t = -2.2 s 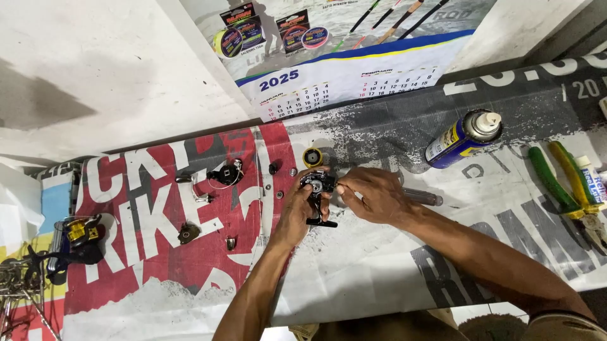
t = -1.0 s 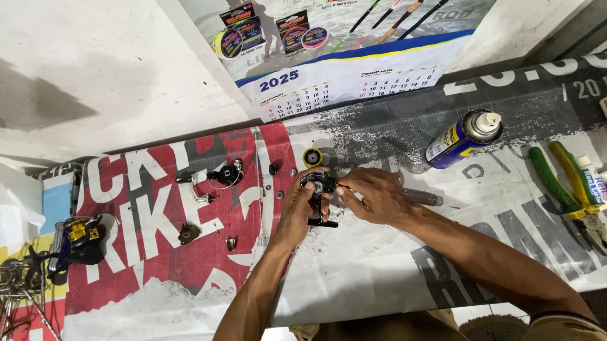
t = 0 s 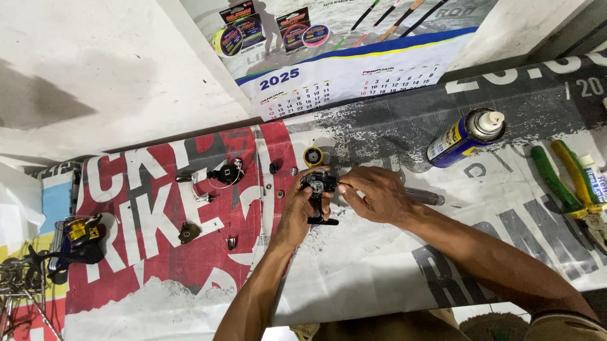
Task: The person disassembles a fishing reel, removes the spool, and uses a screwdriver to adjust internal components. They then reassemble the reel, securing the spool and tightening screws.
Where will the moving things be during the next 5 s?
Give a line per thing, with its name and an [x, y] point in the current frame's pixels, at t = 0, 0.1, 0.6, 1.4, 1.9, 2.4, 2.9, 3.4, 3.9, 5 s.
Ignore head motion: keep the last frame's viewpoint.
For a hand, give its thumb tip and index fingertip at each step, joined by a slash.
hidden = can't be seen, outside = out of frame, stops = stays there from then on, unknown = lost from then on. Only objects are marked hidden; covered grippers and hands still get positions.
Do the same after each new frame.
black fishing reel body: [317, 185] [317, 185] [318, 186] [317, 186] [317, 186] [318, 186] [317, 187] [317, 188] [319, 189] [320, 197]
left hand: [309, 188]/[323, 170] [305, 186]/[323, 171] [308, 187]/[324, 171] [308, 185]/[324, 169] [307, 188]/[322, 170] [310, 188]/[324, 171] [308, 187]/[324, 171] [309, 188]/[323, 170] [309, 191]/[325, 172] [321, 206]/[329, 184]
right hand: [344, 186]/[336, 181] [341, 188]/[335, 179] [343, 189]/[337, 181] [344, 187]/[337, 185] [341, 187]/[335, 181] [340, 189]/[337, 180] [343, 188]/[335, 183] [343, 188]/[336, 182] [344, 189]/[337, 188] [348, 198]/[338, 197]

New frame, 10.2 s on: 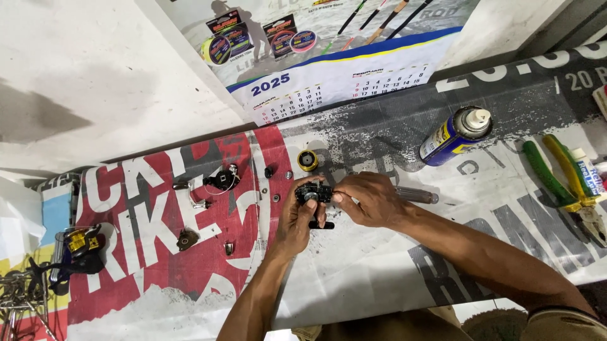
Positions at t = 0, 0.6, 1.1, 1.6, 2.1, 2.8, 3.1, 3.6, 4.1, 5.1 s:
black fishing reel body: [311, 194] [312, 194] [312, 195] [311, 193] [312, 192] [311, 192] [307, 185] [289, 177] [299, 179] [260, 172]
left hand: [312, 199]/[320, 178] [312, 200]/[320, 178] [312, 200]/[320, 178] [310, 199]/[320, 177] [310, 199]/[320, 176] [309, 199]/[320, 177] [285, 185]/[314, 175] [271, 182]/[284, 155] [286, 189]/[299, 166] [240, 177]/[260, 157]
right hand: [338, 193]/[331, 196] [338, 194]/[330, 192] [339, 192]/[333, 196] [336, 194]/[333, 191] [338, 193]/[334, 198] [337, 193]/[331, 189] [341, 189]/[335, 179] [336, 192]/[335, 174] [341, 175]/[342, 152] [346, 171]/[341, 154]

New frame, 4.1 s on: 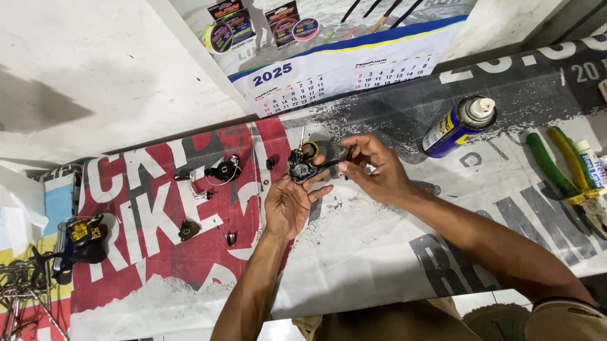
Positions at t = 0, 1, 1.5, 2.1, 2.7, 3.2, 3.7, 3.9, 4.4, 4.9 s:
black fishing reel body: [302, 170] [263, 163] [233, 159] [230, 162] [238, 160] [252, 161] [279, 170] [326, 191] [308, 174] [303, 162]
left hand: [289, 180]/[302, 157] [243, 166]/[263, 147] [213, 166]/[230, 149] [206, 168]/[224, 141] [218, 164]/[233, 142] [233, 165]/[251, 152] [256, 170]/[275, 156] [306, 188]/[322, 168] [290, 174]/[306, 156] [280, 160]/[294, 143]
right hand: [344, 165]/[345, 143] [349, 161]/[345, 143] [359, 177]/[349, 166] [369, 164]/[369, 151] [376, 153]/[374, 141] [375, 160]/[367, 148] [365, 172]/[360, 160] [356, 186]/[366, 182] [279, 237]/[283, 226] [240, 239]/[244, 231]

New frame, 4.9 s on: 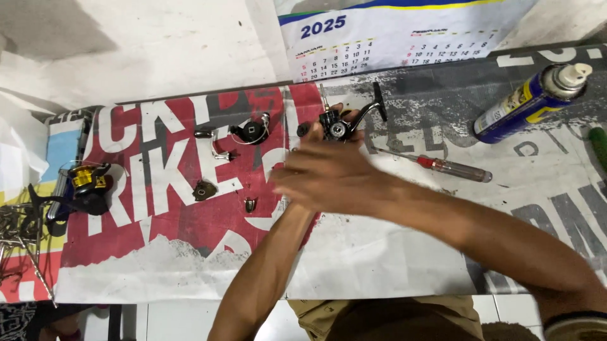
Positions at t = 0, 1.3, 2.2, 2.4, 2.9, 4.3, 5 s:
black fishing reel body: [338, 129] [325, 131] [340, 138] [347, 135] [349, 134] [352, 133] [358, 133]
dark reel side cover plate: [204, 190] hidden [366, 133] [359, 137] [357, 137] [359, 136] [364, 135]
left hand: [313, 123]/[330, 106] [306, 126]/[327, 108] [315, 143]/[329, 125] [326, 137]/[340, 116] [333, 140]/[345, 115] [346, 143]/[351, 121] [337, 141]/[350, 117]
right hand: [274, 189]/[278, 182] [186, 196]/[188, 198] [389, 132]/[382, 128] [377, 135]/[370, 136] [374, 134]/[369, 136] [367, 152]/[372, 122] [376, 147]/[376, 119]

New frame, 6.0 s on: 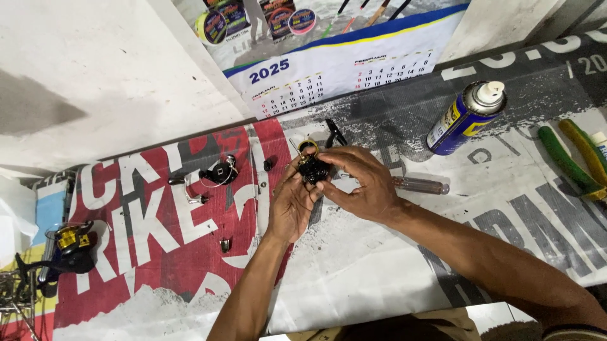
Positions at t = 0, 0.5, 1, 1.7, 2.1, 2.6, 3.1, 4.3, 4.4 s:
black fishing reel body: [313, 169] [315, 170] [315, 170] [310, 172] [311, 172] [315, 171] [316, 171] [289, 174] [290, 176]
dark reel side cover plate: [316, 170] [319, 173] [319, 173] [314, 175] [313, 175] [316, 176] [317, 176] [291, 177] [293, 178]
left hand: [298, 178]/[305, 156] [298, 175]/[307, 153] [300, 176]/[309, 154] [306, 179]/[308, 157] [313, 182]/[311, 156] [319, 186]/[307, 150] [316, 185]/[304, 151] [264, 173]/[290, 158] [268, 172]/[294, 161]
right hand: [320, 179]/[319, 153] [322, 185]/[322, 166] [322, 186]/[322, 167] [318, 189]/[322, 164] [323, 183]/[323, 165] [326, 182]/[328, 164] [328, 176]/[326, 163] [349, 209]/[352, 202] [348, 210]/[352, 205]

